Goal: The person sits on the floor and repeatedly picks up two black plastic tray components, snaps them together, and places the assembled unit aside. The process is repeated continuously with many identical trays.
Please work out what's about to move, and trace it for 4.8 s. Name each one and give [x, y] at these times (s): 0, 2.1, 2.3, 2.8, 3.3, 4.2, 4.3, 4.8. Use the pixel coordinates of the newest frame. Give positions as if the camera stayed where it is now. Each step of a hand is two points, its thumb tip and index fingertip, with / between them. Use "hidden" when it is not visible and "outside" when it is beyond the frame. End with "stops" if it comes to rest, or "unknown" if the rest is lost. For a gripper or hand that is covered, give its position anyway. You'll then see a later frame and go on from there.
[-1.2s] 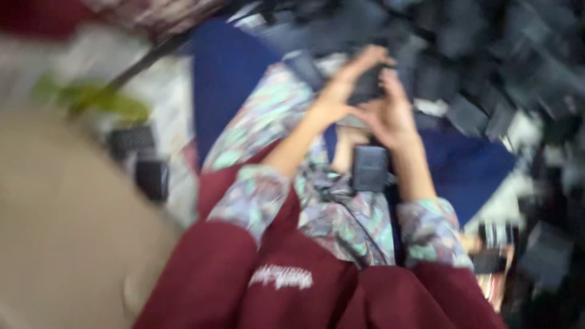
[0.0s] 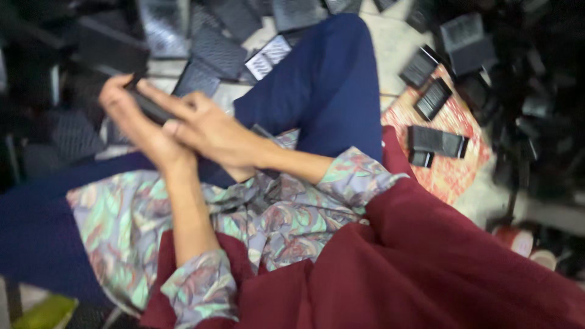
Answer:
black plastic tray: [151, 105] outside hidden hidden hidden hidden hidden hidden
black plastic tray: hidden hidden hidden [147, 78] [136, 86] [128, 95] stops
left hand: [112, 96]/[130, 83] [117, 62]/[144, 57] [102, 76]/[121, 66] [135, 52]/[119, 53] [96, 74]/[116, 61] [94, 75]/[111, 59] [96, 72]/[112, 56] [104, 73]/[119, 57]
right hand: [167, 131]/[148, 87] [145, 272]/[81, 279] [130, 259]/[62, 259] [173, 77]/[176, 75] [158, 60]/[125, 30] [159, 105]/[140, 81] [160, 103]/[141, 79] [160, 113]/[132, 75]

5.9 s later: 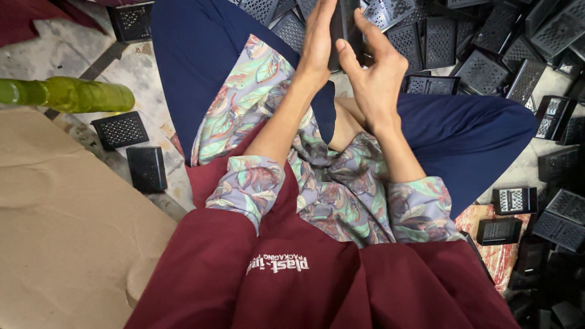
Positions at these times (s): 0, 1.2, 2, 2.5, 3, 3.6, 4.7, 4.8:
black plastic tray: [346, 35] [364, 134] stops
left hand: outside outside/[325, 4] [303, 5]/[304, 7] [380, 16]/outside outside outside outside outside
right hand: [343, 44]/[361, 13] [367, 94]/[364, 73] [342, 60]/[353, 8] outside outside outside [372, 3]/outside outside

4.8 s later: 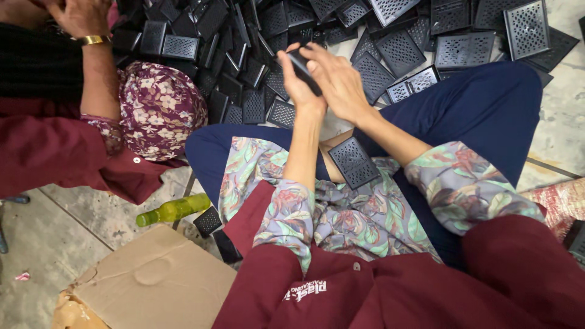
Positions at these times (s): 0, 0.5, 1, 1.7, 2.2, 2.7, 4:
black plastic tray: [353, 163] [353, 163] [353, 163] [363, 184] [280, 140] hidden hidden
black plastic tray: [304, 71] [292, 85] [302, 104] [354, 159] [311, 104] hidden hidden
left hand: [278, 55]/[296, 46] [263, 70]/[282, 61] [290, 89]/[296, 79] [307, 103]/[319, 106] [305, 80]/[314, 75] [313, 90]/[318, 85] [296, 93]/[304, 86]
right hand: [313, 66]/[306, 49] [296, 117]/[290, 78] [317, 106]/[297, 90] [350, 167]/[361, 143] [304, 119]/[301, 97] [292, 177]/[277, 156] [394, 17]/outside

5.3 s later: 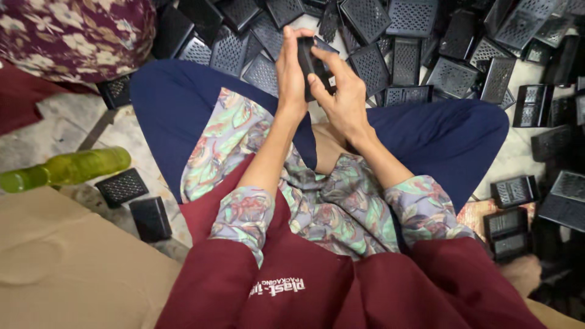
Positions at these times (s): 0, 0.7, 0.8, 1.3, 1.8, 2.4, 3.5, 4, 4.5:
black plastic tray: [313, 66] [318, 62] [320, 52] [351, 159] stops
black plastic tray: hidden hidden hidden hidden hidden [312, 52] [311, 60] [309, 56] [358, 87]
left hand: [285, 32]/[310, 37] [283, 37]/[308, 44] [282, 35]/[308, 40] [297, 35]/[307, 41] [307, 41]/[316, 46] [280, 30]/[306, 27] [292, 36]/[306, 26] [289, 42]/[311, 35] [294, 32]/[311, 29]
right hand: [311, 78]/[317, 50] [324, 71]/[328, 48] [328, 64]/[336, 41] [352, 101]/[354, 84] [347, 39]/[373, 12] [334, 50]/[337, 23] [313, 72]/[315, 40] [304, 77]/[315, 33] [370, 92]/[369, 81]

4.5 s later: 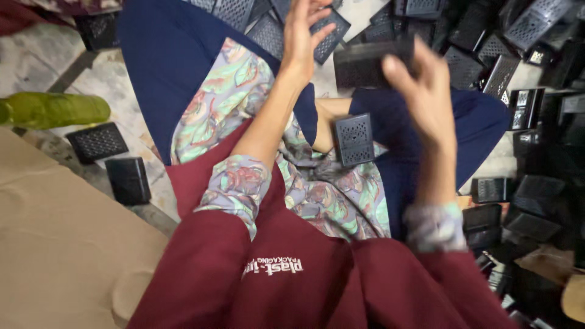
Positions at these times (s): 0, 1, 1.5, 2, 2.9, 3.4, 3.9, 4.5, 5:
black plastic tray: hidden hidden hidden hidden [322, 25] [321, 34] [328, 49] [321, 38] [312, 37]
left hand: outside outside [309, 4]/[321, 14] [308, 14]/[307, 13] outside outside outside/[333, 7] outside/[317, 1] outside/[312, 7]
right hand: [382, 70]/[382, 59] [202, 185]/[171, 114] [400, 4]/outside unknown

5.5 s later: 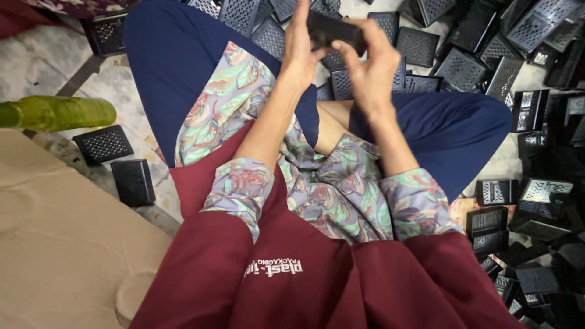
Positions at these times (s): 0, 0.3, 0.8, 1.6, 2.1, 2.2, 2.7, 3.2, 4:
black plastic tray: [335, 33] [332, 34] [301, 49] [301, 68] [304, 73] [305, 71] [327, 61] [331, 65] [316, 65]
left hand: [299, 0]/[316, 11] outside [301, 4]/[306, 15] [293, 13]/[315, 32] [313, 32]/[317, 41] [316, 35]/[318, 38] [335, 34]/[336, 28] [340, 32]/[345, 30] [318, 42]/[313, 37]
right hand: [338, 44]/[348, 25] [348, 48]/[353, 29] [297, 59]/[318, 19] [297, 65]/[313, 26] [308, 65]/[318, 49] [305, 66]/[316, 54] [330, 60]/[332, 50] [332, 56]/[340, 50] [322, 51]/[330, 63]

